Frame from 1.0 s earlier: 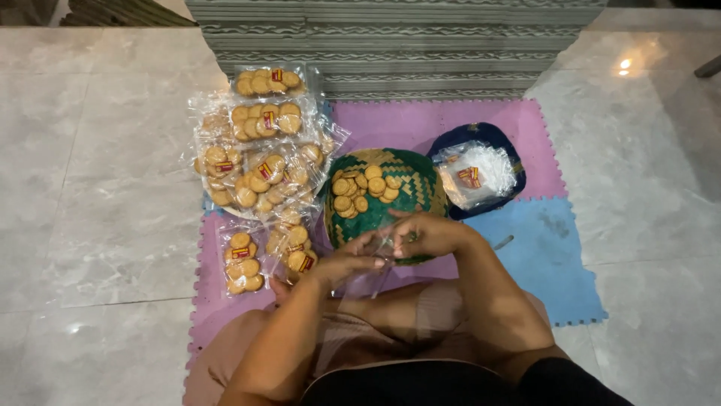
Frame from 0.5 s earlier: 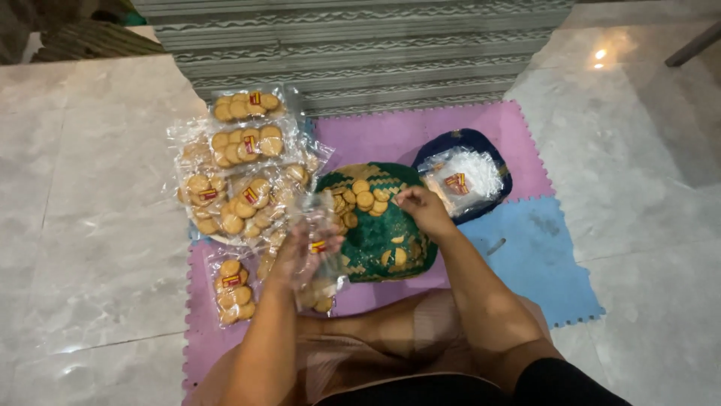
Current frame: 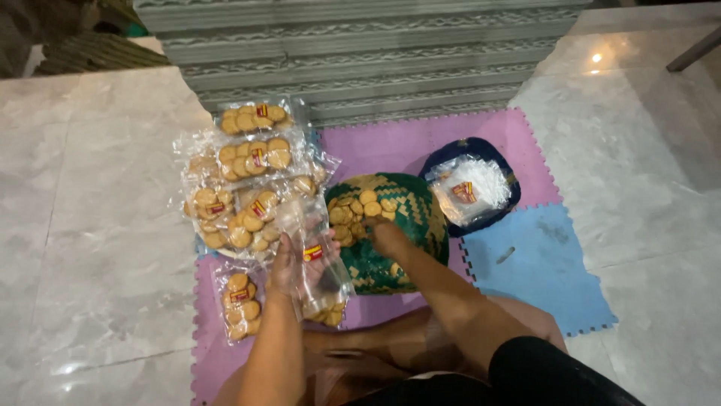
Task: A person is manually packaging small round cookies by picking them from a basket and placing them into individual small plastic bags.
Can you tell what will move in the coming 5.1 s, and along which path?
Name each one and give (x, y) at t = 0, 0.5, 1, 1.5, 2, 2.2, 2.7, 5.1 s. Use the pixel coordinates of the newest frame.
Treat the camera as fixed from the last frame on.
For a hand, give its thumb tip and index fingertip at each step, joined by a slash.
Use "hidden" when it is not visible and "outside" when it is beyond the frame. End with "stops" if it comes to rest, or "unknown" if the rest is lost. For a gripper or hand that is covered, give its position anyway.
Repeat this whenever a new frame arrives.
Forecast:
clear plastic bag with red and yellow label: (312, 257) (328, 257) (336, 267) (355, 283) (363, 293) (372, 289) (350, 264) (303, 234)
small round cookie: hidden hidden (408, 196) (366, 238) (368, 274) (367, 267) (342, 262) (292, 230)
left hand: (281, 231)/(312, 219) (299, 231)/(334, 223) (314, 238)/(349, 235) (339, 249)/(375, 250) (369, 301)/(374, 276) (377, 292)/(375, 273) (358, 269)/(353, 256) (297, 235)/(293, 222)
right hand: (368, 236)/(362, 227) (355, 236)/(359, 236) (411, 204)/(423, 192) (377, 235)/(373, 231) (383, 272)/(370, 264) (380, 269)/(369, 254) (378, 231)/(369, 218) (425, 165)/(429, 159)

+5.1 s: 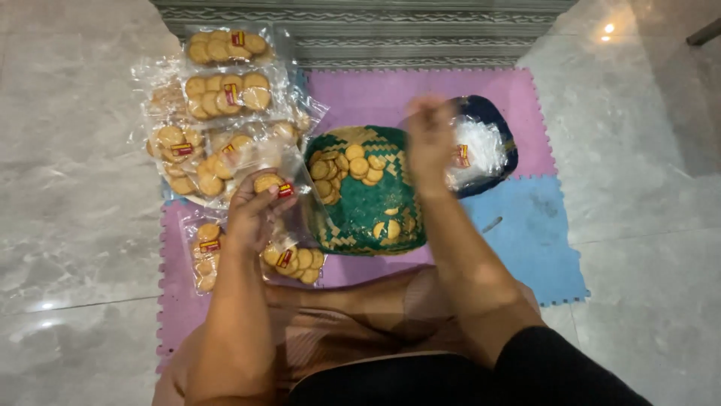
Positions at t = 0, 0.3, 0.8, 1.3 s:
clear plastic bag with red and yellow label: (279, 189) (294, 197) (313, 205) (326, 213)
small round cookie: (267, 184) (281, 190) (302, 195) (315, 210)
left hand: (273, 191)/(269, 175) (292, 198)/(282, 172) (315, 209)/(308, 183) (327, 231)/(327, 203)
right hand: (421, 119)/(427, 112) (329, 191)/(332, 183) (347, 174)/(350, 164) (353, 177)/(359, 157)

